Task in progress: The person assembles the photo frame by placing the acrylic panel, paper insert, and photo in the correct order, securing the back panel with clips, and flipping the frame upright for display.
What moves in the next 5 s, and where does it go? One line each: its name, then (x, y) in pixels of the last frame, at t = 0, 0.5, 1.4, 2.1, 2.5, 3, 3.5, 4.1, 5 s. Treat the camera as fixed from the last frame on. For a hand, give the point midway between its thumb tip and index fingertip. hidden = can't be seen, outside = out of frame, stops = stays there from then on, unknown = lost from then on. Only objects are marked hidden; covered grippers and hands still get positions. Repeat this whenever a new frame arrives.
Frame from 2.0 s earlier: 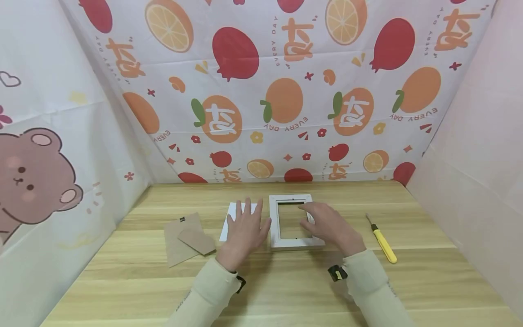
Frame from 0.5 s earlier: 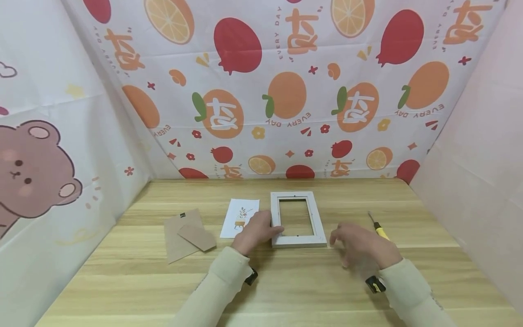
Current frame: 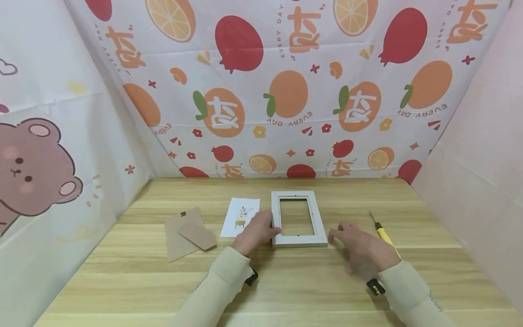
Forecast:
clear acrylic panel: (360, 267) (360, 267) (360, 269) (360, 270) (361, 270) (360, 272) (361, 270) (362, 258) (349, 244)
right hand: (327, 260) (328, 259) (331, 266) (332, 264) (333, 267) (329, 268) (329, 266) (331, 249) (325, 230)

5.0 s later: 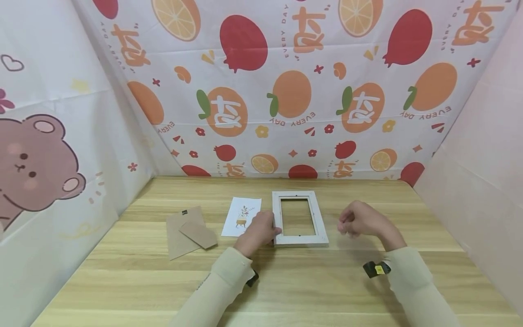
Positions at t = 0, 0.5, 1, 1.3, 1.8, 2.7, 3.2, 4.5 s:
clear acrylic panel: (351, 245) (332, 232) (317, 226) (308, 223) (300, 219) stops
right hand: (327, 231) (318, 215) (311, 207) (306, 204) (299, 203) (295, 202) (294, 201) (293, 206)

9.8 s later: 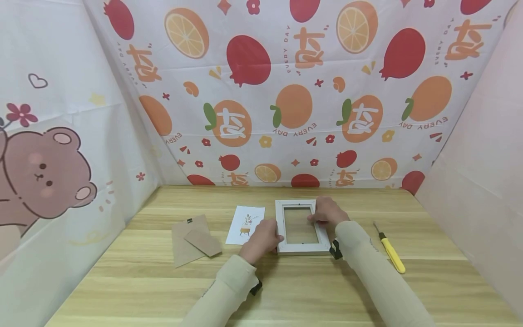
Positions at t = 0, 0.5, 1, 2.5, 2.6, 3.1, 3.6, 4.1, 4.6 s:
right hand: (298, 221) (299, 221) (297, 221) (296, 226) (296, 225) (297, 226) (300, 223) (308, 226) (308, 230)

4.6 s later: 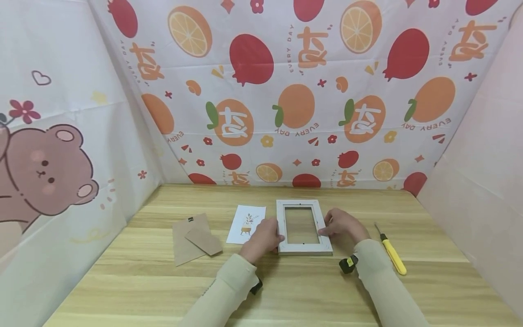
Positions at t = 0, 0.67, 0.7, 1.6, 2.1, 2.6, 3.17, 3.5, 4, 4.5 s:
white paper with deer picture: (247, 224) (247, 224) (247, 224) (247, 223) (245, 222) (246, 222) (247, 224) (263, 216) (265, 209) (267, 214)
left hand: (269, 238) (269, 239) (269, 239) (247, 236) (244, 234) (244, 233) (242, 223) (242, 223) (247, 221) (247, 216)

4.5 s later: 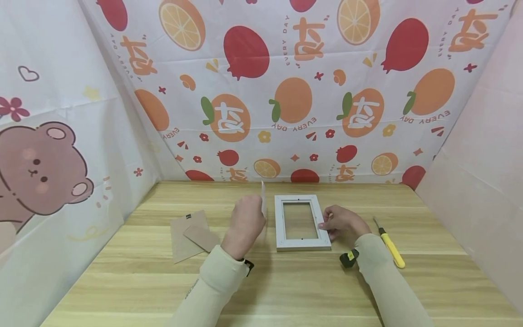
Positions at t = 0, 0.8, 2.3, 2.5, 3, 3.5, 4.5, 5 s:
white paper with deer picture: (264, 211) (276, 204) (290, 214) (290, 215) (288, 217) (289, 215) (296, 219) (297, 219)
left hand: (244, 213) (250, 209) (261, 218) (260, 218) (258, 223) (259, 223) (266, 228) (267, 229)

